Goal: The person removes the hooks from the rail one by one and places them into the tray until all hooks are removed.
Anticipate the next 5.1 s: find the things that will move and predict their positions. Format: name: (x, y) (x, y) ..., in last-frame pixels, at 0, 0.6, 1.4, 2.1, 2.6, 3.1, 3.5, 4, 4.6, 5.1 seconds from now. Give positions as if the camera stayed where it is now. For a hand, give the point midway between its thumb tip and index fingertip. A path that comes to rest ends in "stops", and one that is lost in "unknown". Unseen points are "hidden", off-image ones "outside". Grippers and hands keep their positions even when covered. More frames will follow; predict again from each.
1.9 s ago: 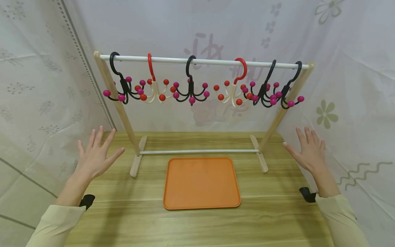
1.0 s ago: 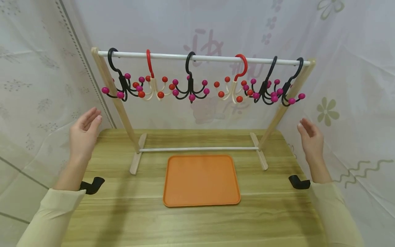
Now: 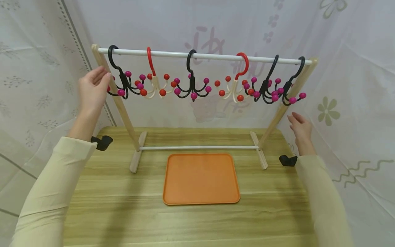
black hook with pink balls: (124, 80) (124, 80) (123, 81) (119, 76) (123, 89) (131, 102) (139, 112) (152, 127) (168, 143) (176, 154)
left hand: (100, 68) (104, 58) (107, 53) (101, 48) (107, 65) (118, 84) (128, 97) (143, 115) (159, 133) (169, 145)
right hand: (288, 113) (282, 109) stops

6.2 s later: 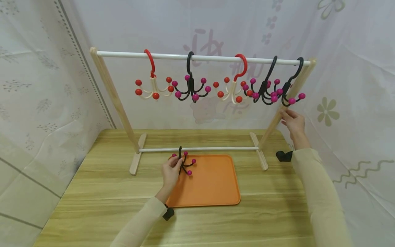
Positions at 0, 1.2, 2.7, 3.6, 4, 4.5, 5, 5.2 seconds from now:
red and cream hook: (154, 83) (154, 83) (153, 83) (146, 78) (145, 91) (158, 115) (177, 131) (184, 136)
left hand: (177, 158) (138, 102) (146, 63) (135, 56) (134, 71) (150, 99) (171, 118) (180, 125)

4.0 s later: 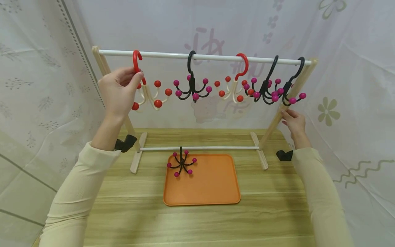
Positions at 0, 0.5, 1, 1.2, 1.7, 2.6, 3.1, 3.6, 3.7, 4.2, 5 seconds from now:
red and cream hook: (146, 90) (159, 113) (178, 130) (185, 135) (199, 147) (203, 158) (202, 159) (201, 161) stops
left hand: (136, 70) (152, 98) (172, 117) (181, 123) (197, 138) (200, 149) (201, 152) (200, 154) stops

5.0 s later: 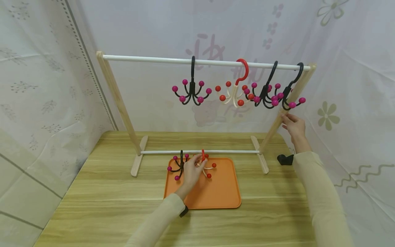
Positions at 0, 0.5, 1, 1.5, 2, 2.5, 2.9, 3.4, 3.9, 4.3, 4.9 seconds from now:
left hand: (200, 158) (184, 139) (145, 110) (107, 92) (113, 97) (115, 102) stops
right hand: (280, 114) (280, 115) (280, 114) (280, 114) (280, 114) (280, 113) (290, 103) (301, 85) (250, 89) (222, 90) (203, 80)

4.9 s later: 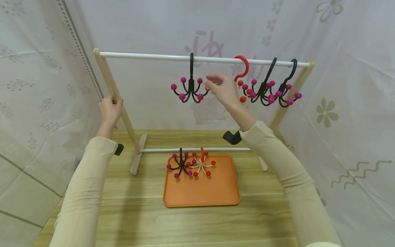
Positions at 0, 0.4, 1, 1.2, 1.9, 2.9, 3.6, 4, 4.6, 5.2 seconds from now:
black hook with pink balls: (191, 84) (191, 84) (192, 84) (191, 84) (188, 84) (207, 127) (219, 146) (223, 155) (222, 161) (223, 162)
right hand: (200, 78) (190, 70) (184, 67) (185, 67) (187, 67) (206, 117) (219, 141) (224, 151) (221, 158) (220, 161)

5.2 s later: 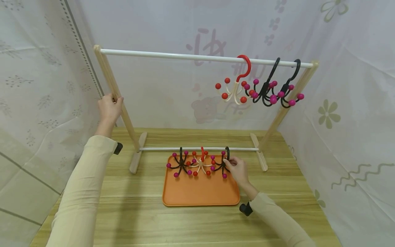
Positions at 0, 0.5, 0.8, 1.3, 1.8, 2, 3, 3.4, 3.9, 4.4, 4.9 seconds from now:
red and cream hook: (236, 86) (236, 86) (236, 86) (236, 86) (236, 86) (236, 86) (219, 103) (207, 127) (194, 152) (187, 171) (181, 180)
right hand: (220, 161) (225, 151) (235, 128) (250, 83) (244, 67) (241, 67) (223, 90) (210, 117) (194, 147) (185, 170) (176, 181)

